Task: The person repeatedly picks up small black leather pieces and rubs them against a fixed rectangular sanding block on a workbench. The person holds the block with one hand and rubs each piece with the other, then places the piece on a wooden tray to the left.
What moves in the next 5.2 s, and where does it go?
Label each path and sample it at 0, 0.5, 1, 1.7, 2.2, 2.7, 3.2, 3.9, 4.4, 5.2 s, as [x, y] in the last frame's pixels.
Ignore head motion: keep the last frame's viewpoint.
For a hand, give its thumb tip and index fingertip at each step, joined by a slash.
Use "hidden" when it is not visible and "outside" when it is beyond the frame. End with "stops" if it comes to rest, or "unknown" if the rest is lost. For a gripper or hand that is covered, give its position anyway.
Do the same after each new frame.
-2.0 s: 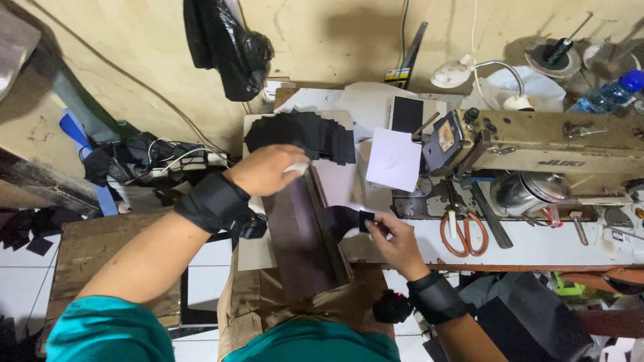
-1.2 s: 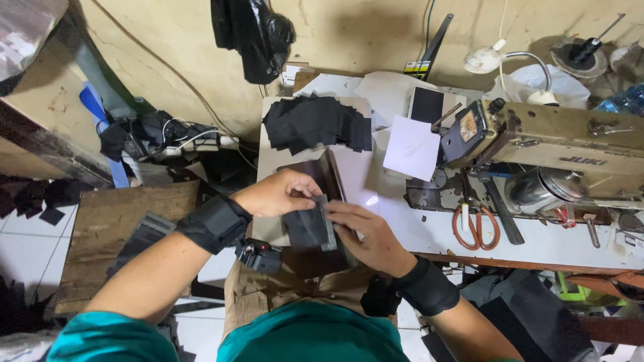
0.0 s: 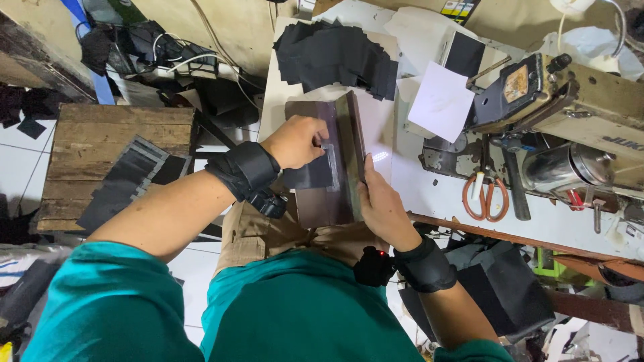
brown hinged metal folding plate: [327, 161] [326, 156] [323, 151] [322, 150] [316, 152] [317, 152] [326, 152] [333, 157] [324, 166] [325, 162]
small black leather piece: [311, 171] [325, 172] [332, 172] [330, 178] [323, 178] [315, 178] [321, 171] [327, 63] hidden hidden
small black leather piece: [171, 169] [171, 169] [171, 169] [171, 169] [171, 169] [171, 169] [171, 169] [171, 169] [172, 174] [172, 182]
left hand: [321, 151]/[323, 138] [318, 193]/[326, 162] [329, 188]/[332, 159] [329, 192]/[326, 162] [308, 190]/[312, 162] [313, 190]/[318, 154] [309, 181]/[311, 144] [328, 76]/[330, 66] [287, 59]/[292, 53] [181, 203]/[168, 182]
right hand: [360, 187]/[369, 153] [344, 187]/[371, 149] [346, 188]/[372, 146] [351, 200]/[354, 156] [314, 216]/[326, 179] [324, 211]/[334, 172] [358, 183]/[371, 145] [364, 189]/[371, 161] [363, 192]/[368, 169] [371, 186]/[372, 167]

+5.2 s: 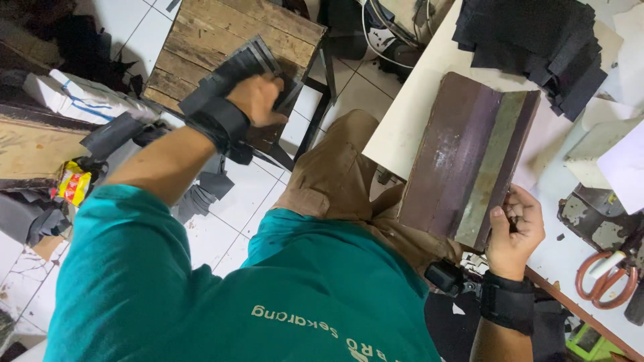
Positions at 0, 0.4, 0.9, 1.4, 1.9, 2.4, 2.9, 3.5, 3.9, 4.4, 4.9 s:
brown hinged metal folding plate: [471, 161] [472, 162] [471, 154] [478, 152] [478, 151] [474, 148] [479, 149] [470, 146] [474, 138] [480, 147] [477, 150]
small black leather piece: [285, 94] [289, 93] [368, 128] [479, 177] [479, 172] [478, 171] [470, 176] [471, 171] [471, 167] [472, 163] [462, 164]
left hand: [281, 118]/[276, 90] [282, 106]/[282, 100] [445, 90]/[449, 79] [458, 182]/[471, 147] [440, 183]/[464, 152] [452, 184]/[472, 149] [454, 189]/[469, 152] [439, 181]/[460, 147] [435, 177]/[462, 158] [435, 166]/[465, 118] [441, 161]/[451, 127]
right hand: [498, 207]/[511, 189] [500, 208]/[510, 188] [500, 200]/[514, 181] [499, 198]/[529, 168] [466, 194]/[543, 166] [476, 196]/[541, 165] [482, 206]/[521, 162] [439, 205]/[470, 173] [432, 205]/[465, 174] [494, 209]/[541, 179] [493, 204]/[520, 176]

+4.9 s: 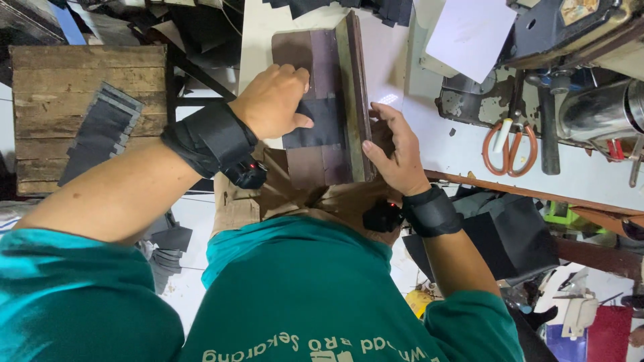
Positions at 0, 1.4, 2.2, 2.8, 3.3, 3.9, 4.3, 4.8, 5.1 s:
brown hinged metal folding plate: [324, 103] [335, 110] [346, 113] [346, 118] [344, 114] [341, 110] [334, 113] [331, 107] [330, 107]
small black leather piece: hidden hidden [130, 129] [131, 131] [127, 139] [133, 154] [138, 151] [161, 155] [169, 160]
row of overlapping black leather pieces with gray edges: [101, 133] [101, 133] [101, 133] [96, 167] [99, 176] [105, 187] [127, 177] [109, 131] [109, 131]
left hand: [308, 127]/[299, 93] [98, 73]/[95, 69] [124, 126]/[100, 127] [128, 126]/[96, 115] [114, 125]/[97, 117] [109, 143]/[125, 134] [111, 132]/[103, 129] [138, 140]/[152, 138] [144, 143]/[150, 141]
right hand: [364, 143]/[374, 106] [379, 143]/[383, 115] [385, 143]/[382, 119] [383, 146]/[383, 121] [383, 143]/[383, 119] [379, 137]/[379, 116] [370, 136]/[372, 117] stops

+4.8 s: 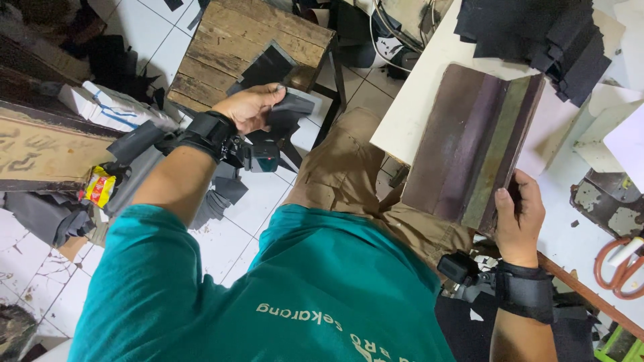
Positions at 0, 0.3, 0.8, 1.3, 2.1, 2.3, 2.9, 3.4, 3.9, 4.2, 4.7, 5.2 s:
brown hinged metal folding plate: [473, 147] [473, 146] [474, 145] [476, 137] [478, 133] [480, 133] [487, 135] [485, 124] [475, 140] [486, 139] [517, 147] [504, 151]
small black leather piece: [290, 111] [299, 119] [387, 116] [451, 144] [474, 153] [472, 155] [469, 159] [462, 157] [455, 154] [464, 151] [513, 105] [632, 24]
left hand: [282, 90]/[288, 92] [291, 96]/[292, 96] [416, 103]/[412, 89] [474, 136]/[487, 117] [462, 174]/[481, 133] [460, 175]/[482, 134] [452, 178]/[461, 151] [457, 153]/[481, 142] [451, 163]/[488, 119] [448, 153]/[465, 117] [490, 109]/[491, 95] outside
right hand: [501, 188]/[508, 173] [501, 187]/[508, 171] [498, 188]/[514, 164] [494, 184]/[537, 154] [475, 180]/[550, 152] [476, 182]/[547, 151] [481, 200]/[518, 152] [437, 194]/[470, 160] [454, 196]/[498, 162] [503, 198]/[544, 167] [531, 196]/[560, 174] [544, 202]/[549, 185]

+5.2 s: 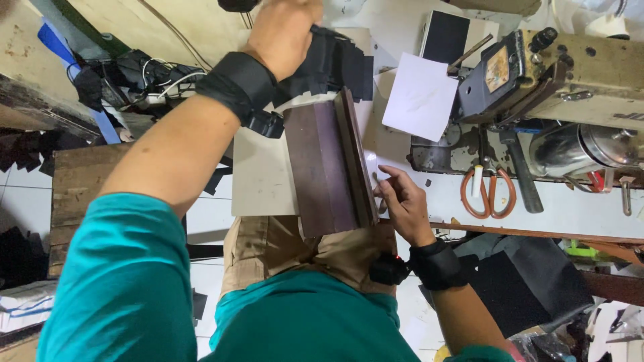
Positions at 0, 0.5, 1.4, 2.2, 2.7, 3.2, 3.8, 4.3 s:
brown hinged metal folding plate: [330, 165] [329, 162] [325, 160] [329, 157] [327, 171] [316, 170] [300, 165] [301, 159]
small black leather piece: [320, 48] [303, 58] hidden hidden hidden hidden hidden hidden
left hand: [306, 35]/[313, 23] [266, 103]/[278, 87] [267, 173]/[274, 141] [250, 201]/[261, 155] [245, 204]/[260, 164] [249, 187]/[254, 167] [244, 236]/[243, 228] [251, 274]/[250, 267]
right hand: [382, 184]/[381, 168] [378, 181]/[376, 167] [371, 181]/[371, 167] [374, 182]/[369, 170] [374, 197]/[365, 187] [362, 190]/[354, 186] [339, 172]/[338, 178] [342, 164]/[340, 170]

